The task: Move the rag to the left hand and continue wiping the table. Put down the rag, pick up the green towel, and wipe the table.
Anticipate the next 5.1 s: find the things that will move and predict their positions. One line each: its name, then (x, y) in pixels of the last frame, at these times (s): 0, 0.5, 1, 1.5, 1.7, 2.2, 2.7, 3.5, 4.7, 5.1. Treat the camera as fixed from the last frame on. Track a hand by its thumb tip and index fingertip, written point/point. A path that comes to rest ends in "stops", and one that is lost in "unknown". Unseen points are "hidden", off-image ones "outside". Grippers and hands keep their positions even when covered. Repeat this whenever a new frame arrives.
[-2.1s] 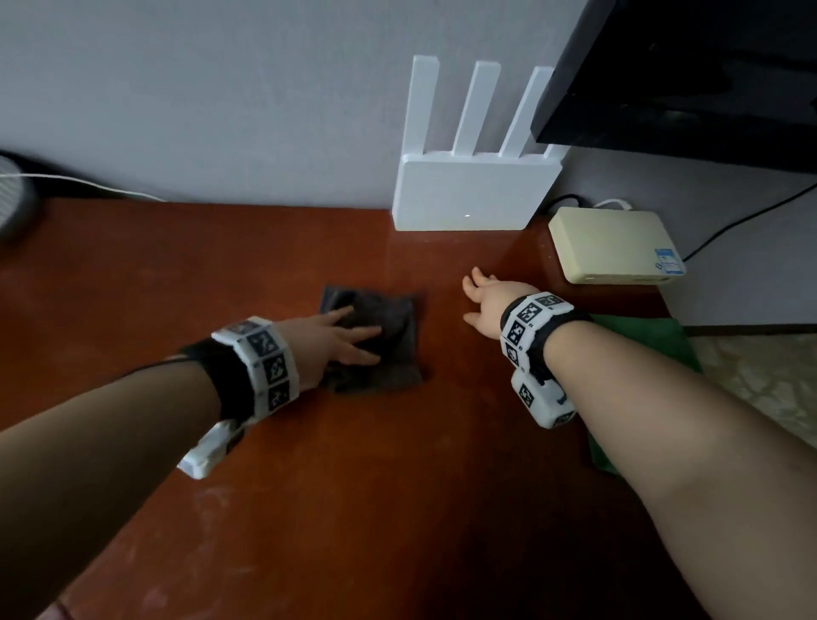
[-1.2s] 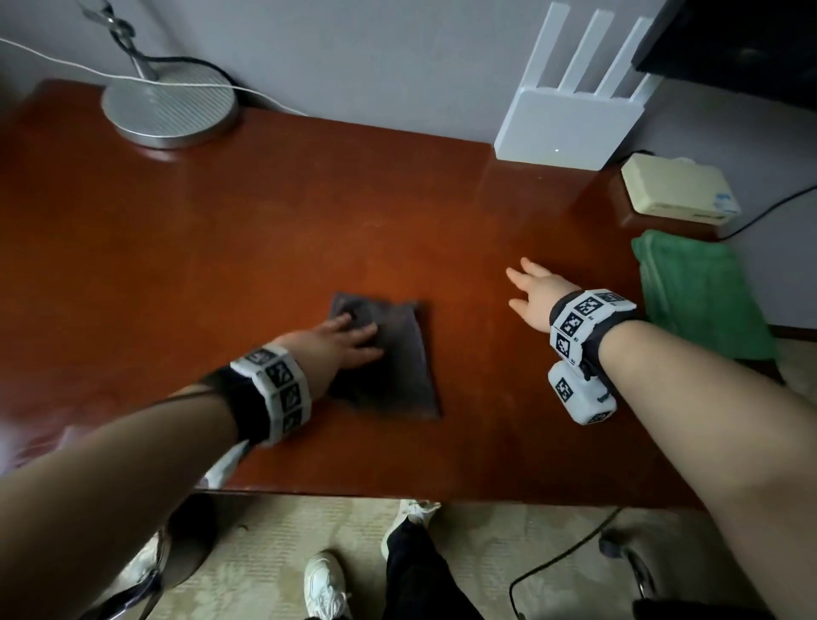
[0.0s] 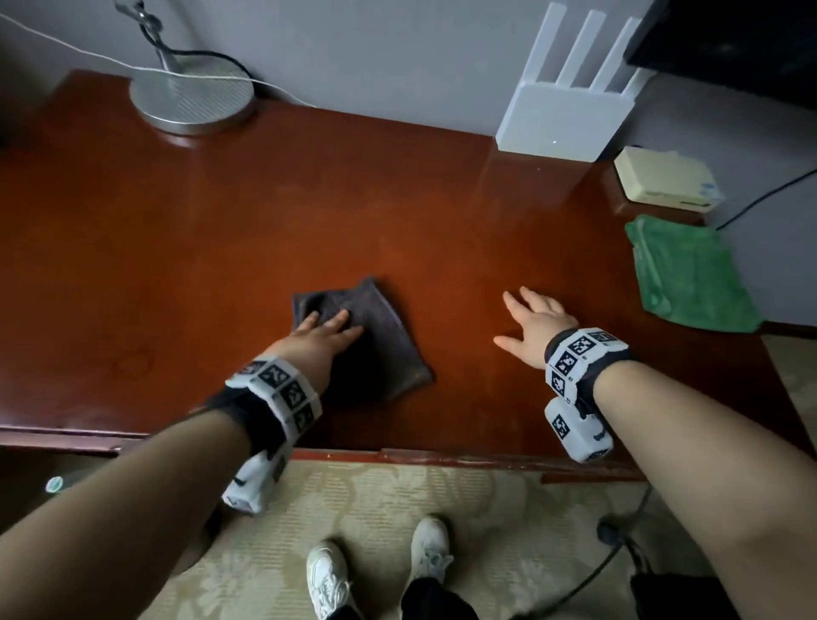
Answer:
dark gray rag: (357, 341) (414, 249) (395, 289) (527, 337) (528, 282) (568, 424) (518, 313) (454, 374) (730, 362) (735, 421)
left hand: (312, 363)/(359, 322) (384, 268)/(417, 236) (359, 317)/(397, 273) (506, 340)/(533, 312) (507, 304)/(534, 266) (560, 412)/(598, 407) (515, 320)/(558, 278) (345, 318)/(331, 246) (663, 369)/(646, 330) (740, 383)/(705, 367)
right hand: (493, 339)/(503, 294) (510, 344)/(525, 288) (582, 311)/(583, 278) (631, 338)/(626, 305) (625, 357)/(622, 312) (638, 333)/(620, 316) (570, 309)/(538, 221) (501, 262)/(510, 263) (806, 303)/(806, 303) (807, 377)/(799, 379)

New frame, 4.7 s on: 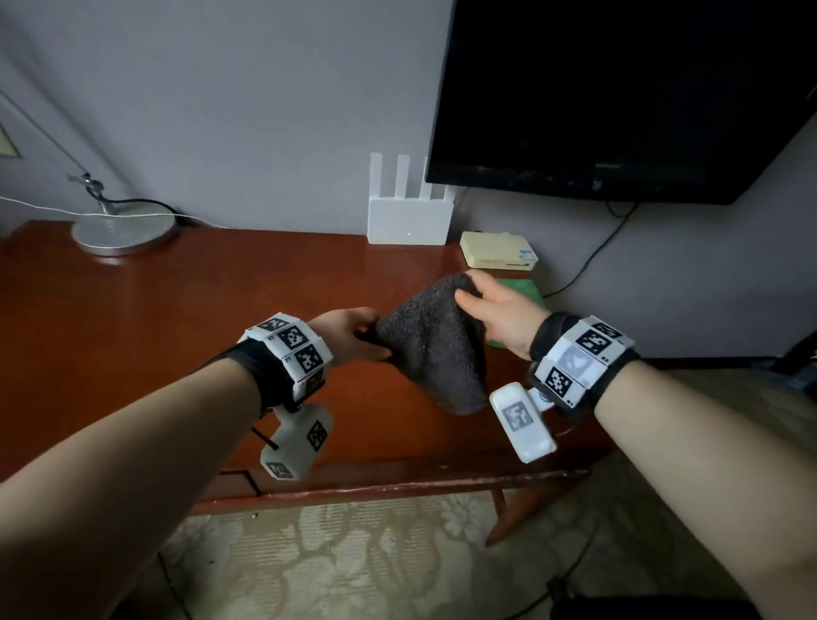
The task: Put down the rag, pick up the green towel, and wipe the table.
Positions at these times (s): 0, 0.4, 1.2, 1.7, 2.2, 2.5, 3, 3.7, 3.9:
dark gray rag: (438, 341) (519, 403) (529, 386) stops
green towel: (521, 293) (521, 293) (521, 293) (505, 303) (458, 307) (423, 318) (393, 371) (449, 388) (412, 424)
left hand: (388, 349)/(390, 330) (491, 367)/(479, 363) (470, 356)/(464, 340) (391, 369)/(367, 332) (393, 369)/(367, 332) (375, 380)/(366, 333) (327, 395)/(328, 350) (320, 418)/(316, 377) (318, 421)/(317, 377)
right hand: (447, 294)/(439, 293) (549, 360)/(556, 365) (543, 329)/(553, 317) (469, 322)/(499, 293) (455, 326)/(447, 304) (430, 331)/(419, 310) (408, 395)/(383, 370) (439, 418)/(438, 384) (415, 466)/(402, 427)

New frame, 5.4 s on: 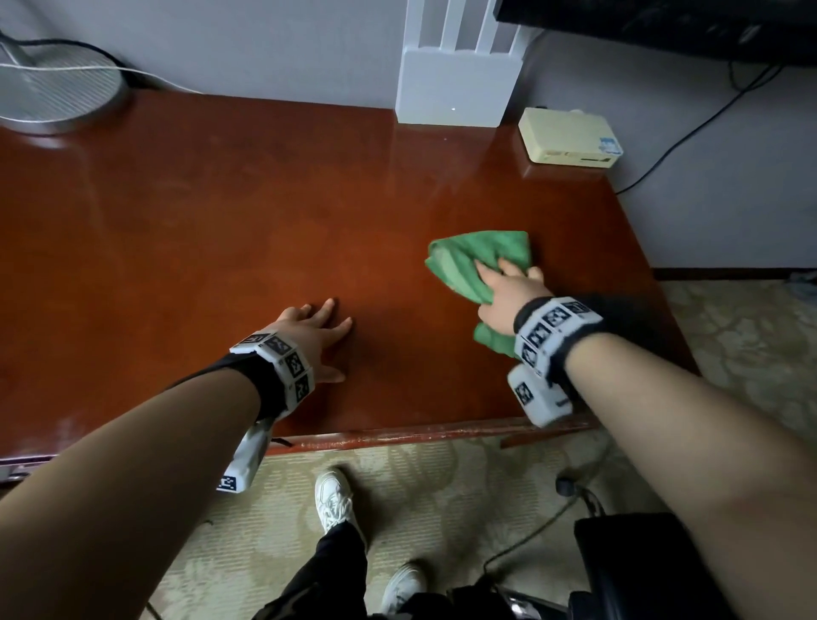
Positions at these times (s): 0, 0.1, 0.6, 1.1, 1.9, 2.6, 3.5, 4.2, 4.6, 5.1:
green towel: (485, 275) (471, 286) (446, 265) (437, 259) (442, 203) (405, 215) (484, 151) (448, 139) (396, 140) (350, 121)
left hand: (347, 373)/(354, 314) (344, 367)/(353, 314) (337, 282)/(330, 246) (352, 261)/(340, 214) (350, 265)/(341, 218) (352, 265)/(343, 215) (351, 217)/(332, 173) (354, 223)/(333, 173) (353, 221)/(333, 172) (298, 223)/(259, 171)
right hand: (484, 311)/(469, 267) (466, 324)/(452, 282) (435, 292)/(438, 255) (440, 266)/(437, 228) (440, 214)/(436, 188) (411, 226)/(393, 199) (483, 155)/(494, 138) (445, 139)/(456, 129) (398, 142)/(398, 126) (357, 124)/(352, 105)

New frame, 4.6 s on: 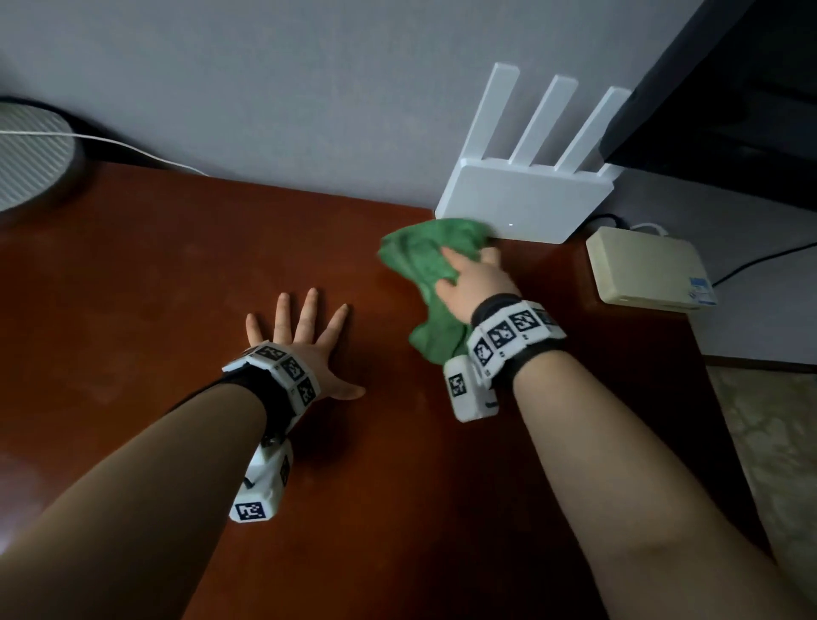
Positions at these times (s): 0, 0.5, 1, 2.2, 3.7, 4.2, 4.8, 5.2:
green towel: (435, 271) (376, 238) (369, 218) (357, 320) (374, 420) (337, 466) outside outside
left hand: (366, 395)/(347, 308) (289, 399)/(246, 306) (290, 402)/(249, 308) (290, 402)/(248, 307) (214, 594)/(174, 480) outside/(157, 544) outside/(157, 547) outside/(152, 597)
right hand: (439, 280)/(440, 249) (385, 247)/(382, 214) (370, 233)/(368, 198) (377, 342)/(343, 312) (392, 448)/(364, 408) (364, 498)/(325, 461) outside/(315, 618) outside

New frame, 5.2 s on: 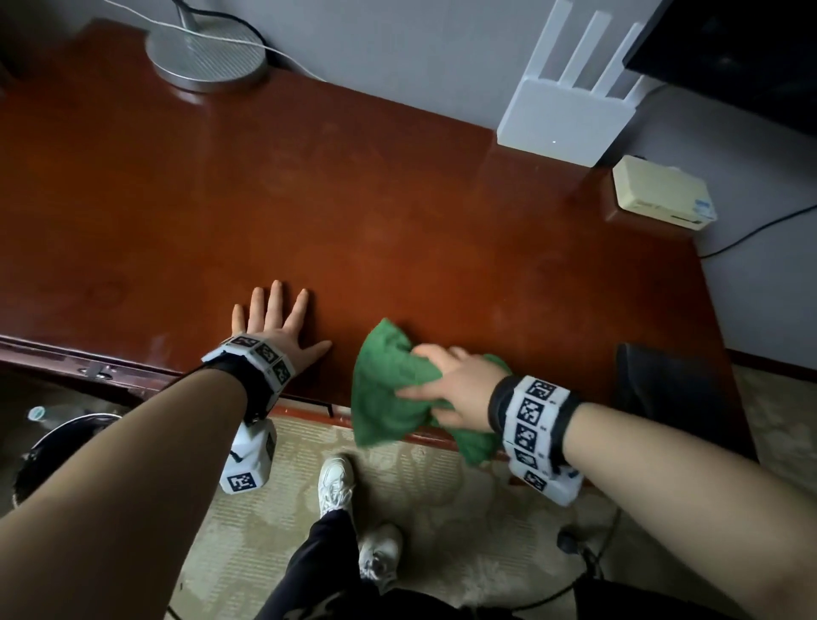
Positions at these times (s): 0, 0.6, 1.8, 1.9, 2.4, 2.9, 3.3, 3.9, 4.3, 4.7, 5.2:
green towel: (406, 390) (428, 423) (483, 324) (531, 264) (463, 310) (380, 348) (372, 309) (312, 308) (345, 280) (215, 277) (144, 311)
left hand: (333, 341)/(305, 289) (341, 369)/(307, 310) (411, 351)/(378, 287) (411, 351)/(378, 287) (401, 354)/(380, 289) (242, 346)/(211, 287) (225, 344)/(204, 285) (217, 350)/(207, 287) (125, 330)/(91, 257) (97, 323)/(61, 259) (85, 314)/(69, 260)
right hand: (428, 401)/(390, 385) (452, 434)/(413, 410) (507, 331)/(476, 309) (543, 286)/(530, 259) (485, 327)/(459, 298) (390, 385)/(372, 343) (370, 341)/(368, 304) (313, 340)/(311, 304) (328, 301)/(341, 270) (233, 301)/(221, 266) (168, 323)/(140, 298)

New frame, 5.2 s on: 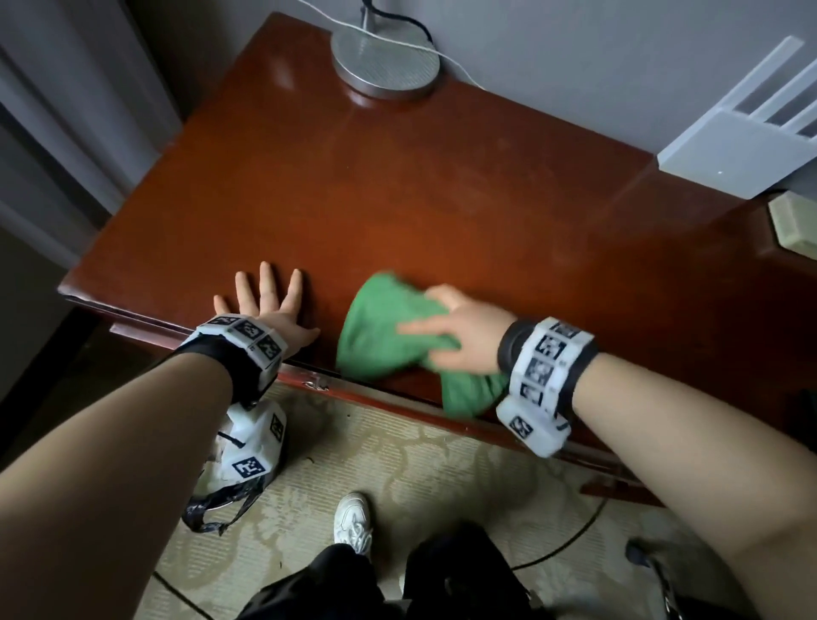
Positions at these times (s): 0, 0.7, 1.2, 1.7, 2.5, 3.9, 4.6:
green towel: (398, 336) (434, 241) (532, 229) (498, 267) (571, 155) (512, 106) (505, 123)
left hand: (322, 330)/(300, 273) (312, 308)/(303, 270) (343, 299)/(305, 260) (431, 260)/(409, 205) (429, 243)/(391, 183) (430, 201)/(390, 150) (429, 209)/(390, 149)
right hand: (425, 352)/(392, 323) (442, 272)/(426, 243) (534, 255)/(528, 224) (520, 284)/(491, 259) (560, 174)/(559, 160) (512, 129)/(511, 110) (515, 139)/(500, 120)

